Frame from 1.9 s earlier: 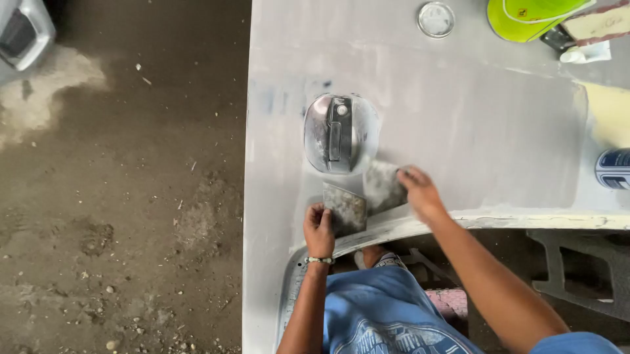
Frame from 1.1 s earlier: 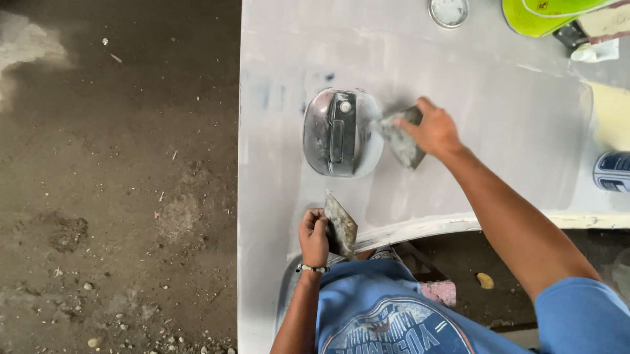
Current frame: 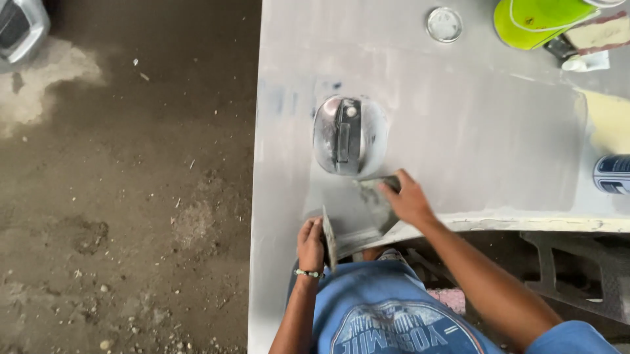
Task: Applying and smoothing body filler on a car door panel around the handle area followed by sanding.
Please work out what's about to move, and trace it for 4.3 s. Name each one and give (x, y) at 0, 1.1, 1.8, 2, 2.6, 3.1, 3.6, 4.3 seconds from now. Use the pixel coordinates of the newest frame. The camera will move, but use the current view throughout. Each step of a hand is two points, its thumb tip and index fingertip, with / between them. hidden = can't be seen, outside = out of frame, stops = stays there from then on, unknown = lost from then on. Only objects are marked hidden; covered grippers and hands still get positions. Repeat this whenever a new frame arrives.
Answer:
metal putty spreader: (329, 238) (364, 257) (509, 200) (552, 198) (605, 191) (613, 182) (614, 180) (615, 173)
metal putty spreader: (379, 200) (391, 243) (575, 227) outside outside outside outside outside
left hand: (319, 221)/(328, 221) (361, 234)/(366, 238) (526, 196)/(512, 187) (555, 192)/(547, 185) (607, 188)/(598, 178) (616, 166)/(601, 158) (617, 158)/(600, 160) (622, 153)/(603, 156)
right hand: (380, 186)/(391, 183) (403, 232)/(403, 224) (581, 233)/(578, 229) outside outside outside outside outside

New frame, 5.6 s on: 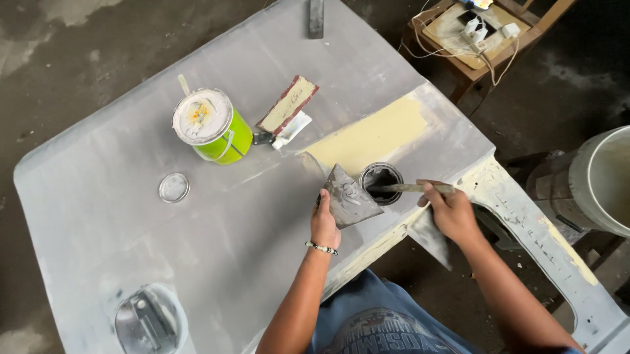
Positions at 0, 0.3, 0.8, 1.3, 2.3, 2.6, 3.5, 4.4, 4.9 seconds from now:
metal putty spreader: (349, 200) (316, 221) (217, 332) outside outside outside outside outside outside
metal putty spreader: (429, 234) (439, 254) (294, 298) outside outside outside outside (154, 336) outside
left hand: (323, 192)/(329, 190) (287, 223)/(297, 215) (193, 351)/(209, 336) outside outside outside outside outside outside
right hand: (430, 190)/(422, 193) (435, 210)/(438, 225) (294, 287)/(293, 280) outside outside outside outside (164, 343)/(153, 331) outside

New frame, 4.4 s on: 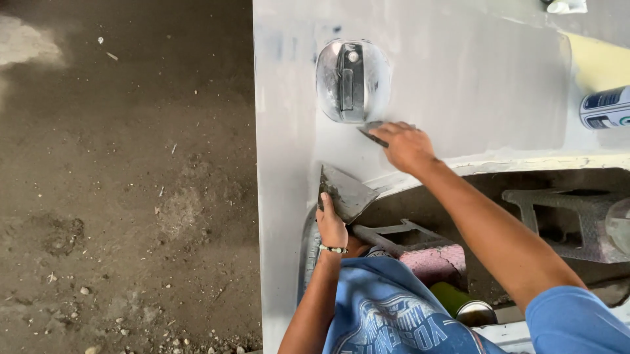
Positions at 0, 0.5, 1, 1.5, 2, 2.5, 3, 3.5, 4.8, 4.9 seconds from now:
metal putty spreader: (343, 193) (337, 188) (326, 199) (325, 197) (314, 198) (304, 203) (297, 198) (289, 209) (276, 217) (279, 214)
metal putty spreader: (374, 134) (380, 182) (370, 130) (359, 128) (355, 170) (351, 155) (328, 115) (319, 161) (316, 109) (315, 113)
left hand: (322, 194)/(339, 195) (319, 192)/(328, 188) (307, 202)/(321, 198) (304, 202)/(319, 201) (293, 204)/(302, 195) (283, 210)/(291, 201) (277, 207)/(290, 199) (267, 219)/(281, 210) (256, 231)/(273, 220) (260, 228)/(278, 222)
right hand: (389, 144)/(372, 129) (392, 194)/(373, 174) (383, 142)/(365, 129) (375, 136)/(357, 123) (366, 182)/(349, 164) (362, 166)/(342, 152) (342, 125)/(324, 113) (339, 166)/(318, 151) (327, 118)/(320, 102) (324, 125)/(317, 110)

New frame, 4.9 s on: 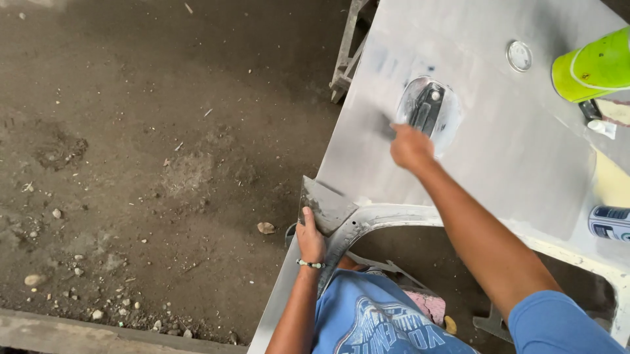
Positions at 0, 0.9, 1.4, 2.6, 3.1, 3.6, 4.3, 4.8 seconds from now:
metal putty spreader: (326, 205) (320, 206) (312, 212) (368, 197) (365, 203) stops
metal putty spreader: (393, 128) (367, 170) (357, 221) (417, 222) (447, 149) (427, 162) (431, 170) (445, 154)
left hand: (306, 210)/(319, 212) (300, 212)/(316, 212) (290, 217)/(305, 212) (352, 193)/(355, 185) (350, 200)/(352, 193) stops
right hand: (399, 140)/(394, 127) (377, 184)/(368, 164) (372, 232)/(354, 213) (414, 230)/(407, 215) (465, 160)/(446, 145) (445, 168)/(425, 158) (458, 176)/(433, 162) (459, 163)/(443, 149)

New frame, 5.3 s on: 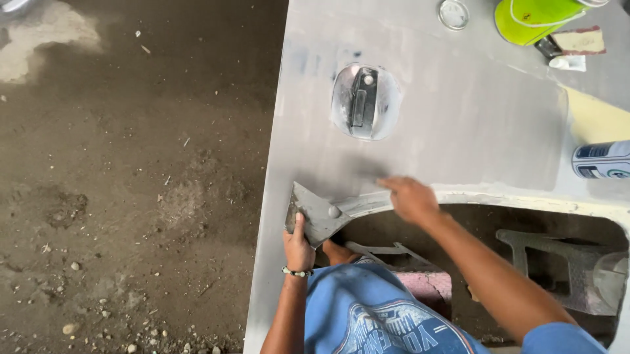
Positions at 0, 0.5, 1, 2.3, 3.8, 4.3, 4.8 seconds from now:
metal putty spreader: (315, 213) (309, 213) (306, 212) (295, 219) (283, 218) (279, 219) (283, 224)
metal putty spreader: (384, 184) (374, 135) (368, 142) (356, 197) (329, 122) (313, 184) (337, 207)
left hand: (298, 214)/(302, 206) (293, 215)/(299, 208) (289, 213)/(293, 205) (278, 221)/(281, 213) (278, 224)/(260, 209) (271, 229)/(256, 210) (274, 235)/(256, 214)
right hand: (394, 193)/(379, 181) (392, 137)/(373, 135) (385, 149)/(365, 144) (367, 205)/(351, 191) (338, 129)/(328, 116) (327, 186)/(312, 176) (342, 212)/(342, 197)

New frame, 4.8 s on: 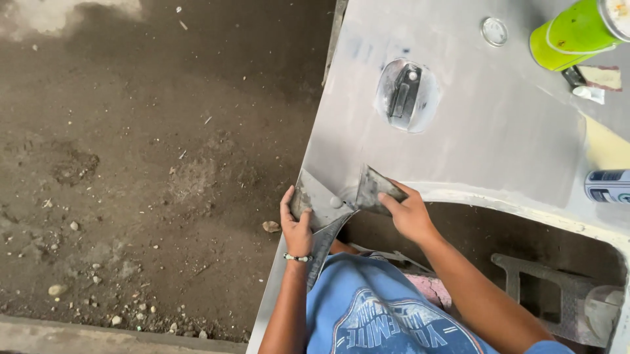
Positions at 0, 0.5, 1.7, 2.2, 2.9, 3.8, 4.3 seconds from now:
metal putty spreader: (318, 201) (347, 189) (329, 191) (332, 189) (339, 180) stops
metal putty spreader: (375, 191) (392, 220) (381, 177) (440, 151) (442, 137) (425, 160) (437, 150)
left hand: (309, 209)/(293, 187) (335, 199)/(320, 173) (319, 199)/(305, 177) (322, 195)/(308, 174) (331, 189)/(320, 165) (331, 185)/(321, 160) (329, 184)/(318, 160)
right hand: (381, 196)/(380, 183) (399, 230)/(405, 222) (386, 183)/(390, 171) (445, 147)/(456, 139) (445, 128)/(447, 125) (435, 149)/(438, 147) (441, 138)/(443, 138)

